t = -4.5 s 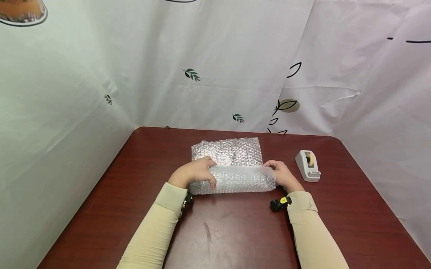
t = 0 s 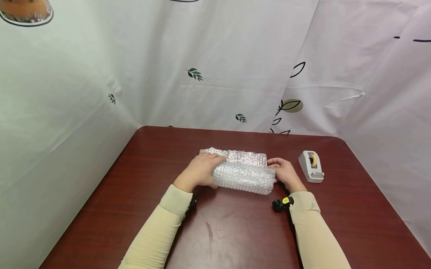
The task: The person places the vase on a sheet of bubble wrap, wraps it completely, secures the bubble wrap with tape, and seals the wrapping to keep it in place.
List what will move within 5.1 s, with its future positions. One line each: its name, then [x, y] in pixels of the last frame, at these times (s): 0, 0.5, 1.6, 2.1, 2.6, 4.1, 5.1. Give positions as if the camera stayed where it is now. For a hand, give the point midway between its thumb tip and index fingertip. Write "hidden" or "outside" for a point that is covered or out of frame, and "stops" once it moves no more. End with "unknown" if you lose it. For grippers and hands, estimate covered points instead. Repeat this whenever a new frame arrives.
vase rolled in bubble wrap: [236, 175] [234, 177] [230, 178] [230, 178] [230, 177] [229, 173] [229, 170]
right hand: [265, 167] [267, 166] [261, 174] [261, 175] [261, 174] [263, 171] [234, 165]

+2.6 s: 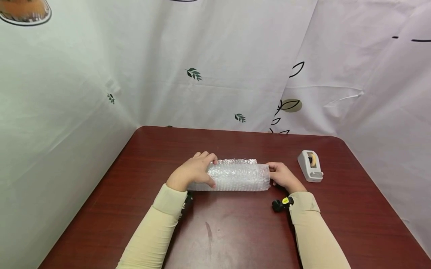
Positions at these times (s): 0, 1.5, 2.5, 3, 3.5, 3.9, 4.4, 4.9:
right hand: [260, 174] [262, 171] [234, 164] [228, 173] stops

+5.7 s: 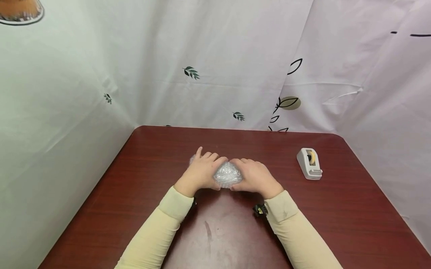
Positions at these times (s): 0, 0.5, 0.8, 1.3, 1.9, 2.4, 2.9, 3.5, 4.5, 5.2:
left hand: [221, 176] [222, 175] [220, 173] [220, 172] [222, 176] [223, 176] [219, 174] [217, 173] [217, 175] [216, 167]
right hand: [228, 177] [230, 177] [230, 174] [230, 173] [231, 177] [232, 177] [232, 175] [231, 175] [233, 175] [317, 165]

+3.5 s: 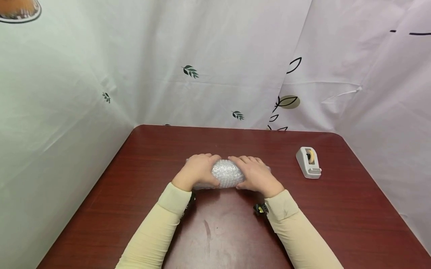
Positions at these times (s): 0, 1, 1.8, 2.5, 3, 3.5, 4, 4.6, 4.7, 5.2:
vase rolled in bubble wrap: [228, 173] [229, 173] [229, 166] [227, 162] stops
strip of clear tape: hidden hidden hidden hidden [313, 162] [315, 167] [317, 172] [315, 173] [315, 174] [319, 177]
left hand: [216, 172] [217, 173] [216, 166] [214, 161] stops
right hand: [230, 174] [233, 174] [316, 163] [312, 172] [315, 168] [320, 172] [320, 179] stops

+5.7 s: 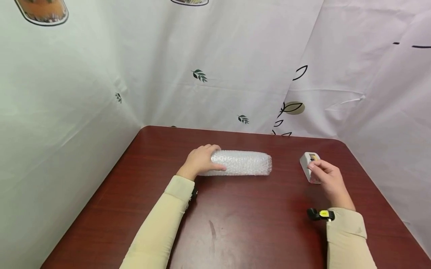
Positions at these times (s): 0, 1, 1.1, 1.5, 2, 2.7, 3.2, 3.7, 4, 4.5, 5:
strip of clear tape: [311, 162] [240, 167] [239, 167] [238, 167] [238, 167] [237, 168] [238, 168] hidden hidden hidden hidden
left hand: [220, 160] [220, 156] [220, 156] [220, 157] [220, 157] [220, 156] [219, 156] [220, 156] [222, 153] stops
right hand: [308, 168] [237, 170] [237, 171] [236, 172] [235, 171] [235, 177] [236, 181] [237, 169] [235, 167] [237, 165] [241, 160]

